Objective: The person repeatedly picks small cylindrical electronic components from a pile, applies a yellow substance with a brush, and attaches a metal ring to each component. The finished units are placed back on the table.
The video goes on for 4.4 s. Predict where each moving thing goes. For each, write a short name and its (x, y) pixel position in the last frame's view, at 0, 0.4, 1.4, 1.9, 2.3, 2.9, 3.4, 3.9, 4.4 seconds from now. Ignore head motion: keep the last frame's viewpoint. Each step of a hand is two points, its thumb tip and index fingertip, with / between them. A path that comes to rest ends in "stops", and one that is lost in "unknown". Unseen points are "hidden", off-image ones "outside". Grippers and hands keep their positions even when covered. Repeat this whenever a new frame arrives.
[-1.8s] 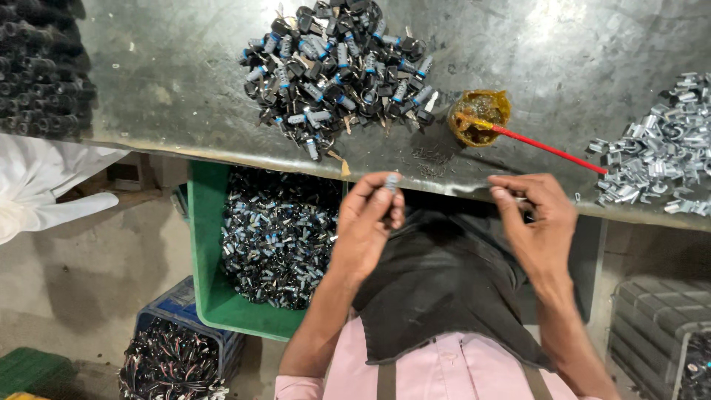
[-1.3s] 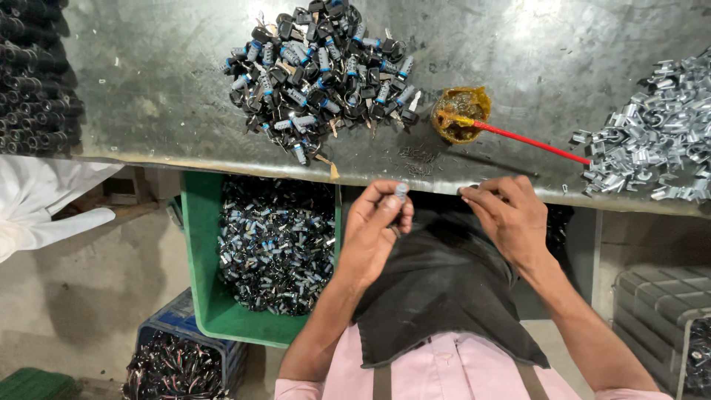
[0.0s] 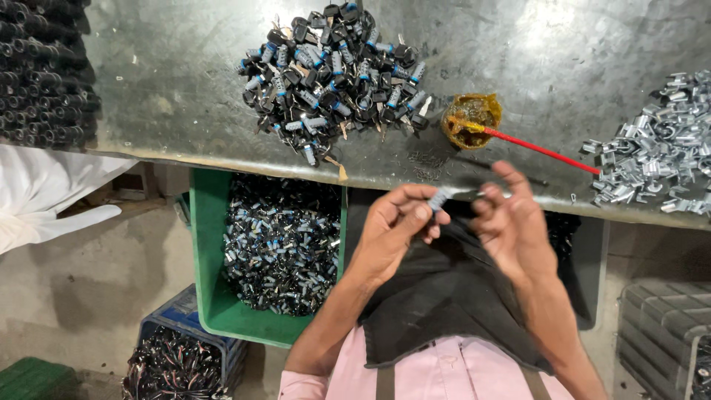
red-handled brush: (526, 146) (577, 162) (519, 138) (519, 138) (519, 138) (519, 138) (519, 138) (519, 138) (562, 165)
grey lock cylinder with keys: (437, 201) (432, 150) (317, 240) hidden hidden hidden hidden hidden hidden
grey lock cylinder with keys: (416, 101) (416, 101) (416, 101) (416, 101) (416, 101) (353, 97) (432, 193) (424, 189) (436, 141)
left hand: (424, 208)/(434, 196) (418, 156)/(427, 153) (326, 225)/(326, 216) (415, 102)/(411, 92) (373, 98)/(374, 87) (361, 107)/(362, 99) (423, 201)/(433, 188) (412, 198)/(421, 182) (416, 147)/(429, 143)
right hand: (511, 193)/(502, 168) (584, 166)/(582, 162) (497, 211)/(497, 189) (481, 209)/(481, 185) (478, 209)/(480, 200) (488, 205)/(496, 204) (441, 203)/(449, 196) (532, 171)/(522, 151) (584, 163)/(574, 162)

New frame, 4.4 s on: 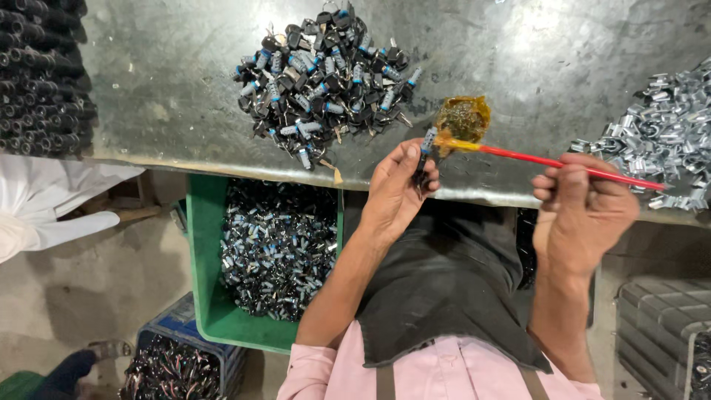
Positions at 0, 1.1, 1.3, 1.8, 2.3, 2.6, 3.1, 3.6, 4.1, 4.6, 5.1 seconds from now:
red-handled brush: (552, 163) (511, 149) (511, 149) (511, 149) (511, 149) (550, 161) (514, 122) stops
grey lock cylinder with keys: (414, 77) (352, 118) (341, 125) (422, 195) (416, 195) (418, 142) (393, 183) hidden hidden hidden hidden
grey lock cylinder with keys: (387, 100) (387, 100) (387, 100) (387, 100) (387, 100) (387, 100) (387, 100) (398, 140) (410, 178) (430, 193) (433, 200)
left hand: (410, 149)/(423, 145) (407, 80)/(402, 63) (356, 140)/(355, 122) (413, 205)/(424, 190) (406, 203)/(417, 187) (406, 151)/(415, 144) (386, 188)/(401, 177) (398, 103)/(384, 96) (401, 180)/(418, 176) (421, 202)/(431, 192) (421, 204)/(435, 197)
right hand: (574, 162)/(564, 161) (457, 206)/(458, 191) (465, 209)/(464, 200) (432, 204)/(441, 197) (498, 186)/(496, 159) (553, 164)/(555, 156) (513, 159)/(503, 156) (466, 206)/(468, 180) (468, 199)/(474, 196) (438, 201)/(449, 197) (440, 206)/(448, 200)

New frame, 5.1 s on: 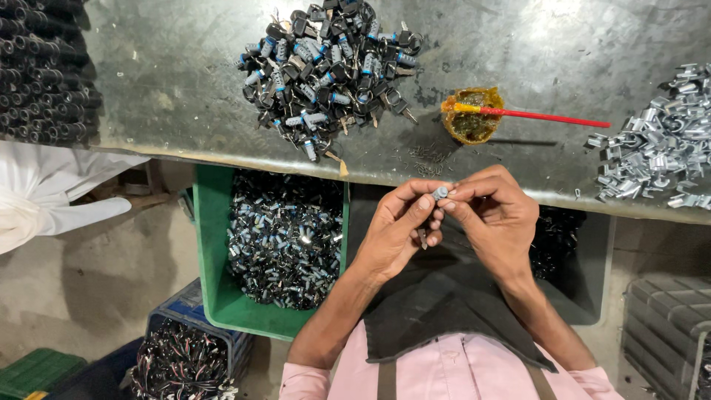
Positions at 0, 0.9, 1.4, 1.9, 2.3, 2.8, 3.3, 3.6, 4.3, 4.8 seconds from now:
red-handled brush: (527, 116) (527, 116) (600, 141) (572, 157) (532, 116) stops
grey lock cylinder with keys: (440, 194) (444, 206) (432, 151) (441, 148) (370, 205) hidden hidden hidden hidden hidden
grey lock cylinder with keys: (368, 63) (368, 63) (368, 63) (368, 63) (368, 63) (374, 105) (380, 144) (431, 193) (459, 171) (452, 175)
left hand: (428, 198)/(443, 191) (429, 205)/(446, 193) (418, 162)/(426, 155) (424, 155)/(438, 150) (373, 208)/(381, 191) (380, 70)/(365, 63) (384, 152)/(386, 145) (463, 201)/(463, 197) (475, 168)/(464, 169) (472, 170)/(466, 175)
right hand: (447, 200)/(455, 194) (479, 201)/(491, 166) (597, 140)/(596, 137) (590, 160)/(584, 160) (503, 168)/(497, 157) (467, 200)/(477, 157) (481, 202)/(484, 194) (472, 210)/(480, 203) (480, 186)/(490, 174) (480, 178)/(480, 177)

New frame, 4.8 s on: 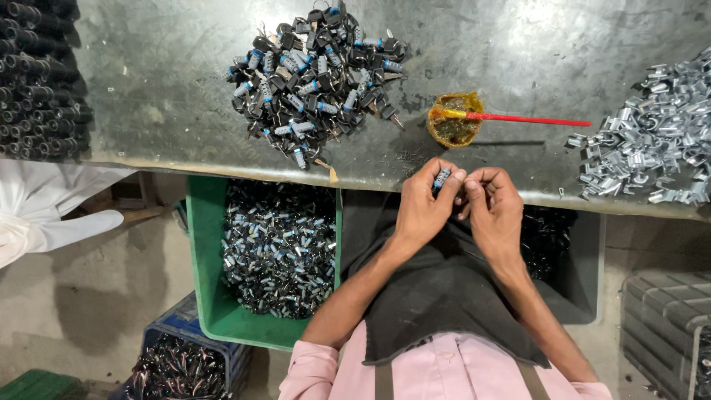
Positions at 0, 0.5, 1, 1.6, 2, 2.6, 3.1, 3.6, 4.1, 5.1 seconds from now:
red-handled brush: (513, 119) (513, 119) (513, 119) (513, 119) (572, 142) (515, 114) (515, 114) (515, 114) (515, 114) (573, 156)
grey lock cylinder with keys: (441, 179) (448, 172) (439, 193) (425, 193) (425, 151) (360, 219) hidden hidden hidden hidden
grey lock cylinder with keys: (350, 100) (350, 100) (350, 100) (350, 100) (350, 100) (350, 100) (375, 143) (400, 187) (420, 198) (432, 150)
left hand: (461, 173)/(455, 178) (454, 177)/(448, 162) (433, 203)/(441, 192) (413, 199)/(424, 187) (410, 160)/(419, 157) (358, 225)/(371, 207) (365, 104)/(352, 93) (396, 196)/(403, 179) (408, 201)/(423, 194) (415, 160)/(429, 154)
right hand: (469, 181)/(469, 179) (481, 183)/(481, 190) (450, 199)/(458, 196) (519, 165)/(508, 132) (557, 137)/(556, 132) (471, 192)/(469, 172) (459, 202)/(458, 188) (435, 198)/(439, 192) (429, 207)/(438, 194) (560, 151)/(552, 151)

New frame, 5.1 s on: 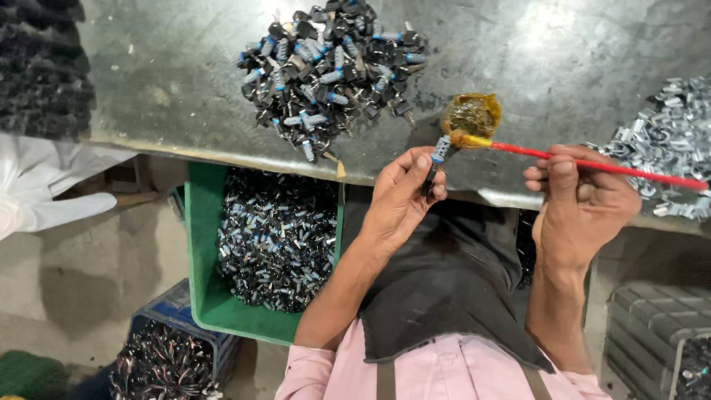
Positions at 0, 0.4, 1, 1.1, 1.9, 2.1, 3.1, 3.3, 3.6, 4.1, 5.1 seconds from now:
red-handled brush: (583, 164) (578, 143) (532, 117) stops
grey lock cylinder with keys: (381, 84) (381, 84) (381, 84) (376, 89) (335, 134) (334, 157) hidden hidden hidden hidden hidden
grey lock cylinder with keys: hidden hidden hidden hidden hidden hidden (365, 143) (408, 189) (422, 195) (425, 200) (379, 196)
left hand: (423, 159)/(437, 155) (413, 165)/(426, 159) (360, 153)/(353, 145) (388, 102)/(375, 92) (319, 131)/(337, 121) (317, 150)/(336, 146) (374, 149)/(377, 142) (401, 193)/(414, 183) (413, 202)/(425, 194) (410, 205)/(427, 192) (368, 204)/(386, 179)
right hand: (571, 159)/(562, 158) (563, 132)/(549, 131) (472, 171)/(481, 159) (467, 184)/(480, 160) (474, 206)/(479, 199) (475, 203)/(480, 197) (469, 204)/(475, 199) (440, 207)/(449, 202) (431, 206)/(439, 198) (490, 191)/(495, 159) (523, 163)/(517, 152)

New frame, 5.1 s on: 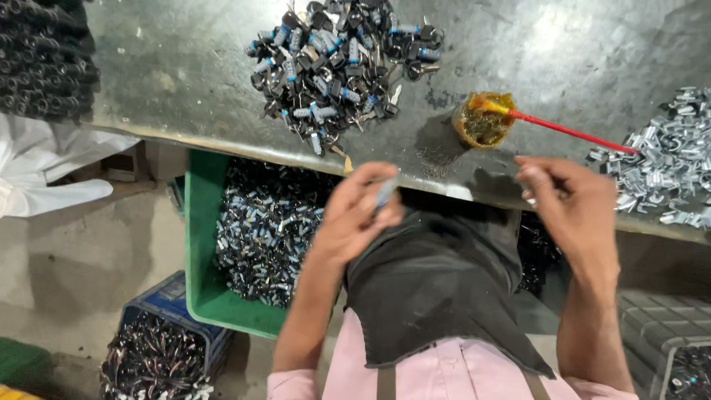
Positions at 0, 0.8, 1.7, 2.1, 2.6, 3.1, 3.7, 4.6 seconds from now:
grey lock cylinder with keys: hidden (363, 104) (380, 124) (387, 133) hidden hidden hidden hidden
bunch of black-headed keys: hidden hidden hidden (400, 114) (487, 169) (488, 214) (422, 192) hidden
grey lock cylinder with keys: hidden hidden hidden hidden hidden hidden (404, 180) (365, 200)
left hand: (374, 200)/(393, 176) (363, 109)/(352, 101) (406, 107)/(391, 95) (399, 127)/(388, 115) (427, 73)/(413, 71) (424, 99)/(395, 79) (414, 171)/(408, 164) (380, 202)/(391, 201)
right hand: (532, 166)/(526, 154) (484, 208)/(484, 198) (421, 171)/(423, 168) (427, 152)/(429, 150) (513, 166)/(495, 161) (510, 217)/(505, 220) (447, 190)/(439, 185) (682, 161)/(708, 146)

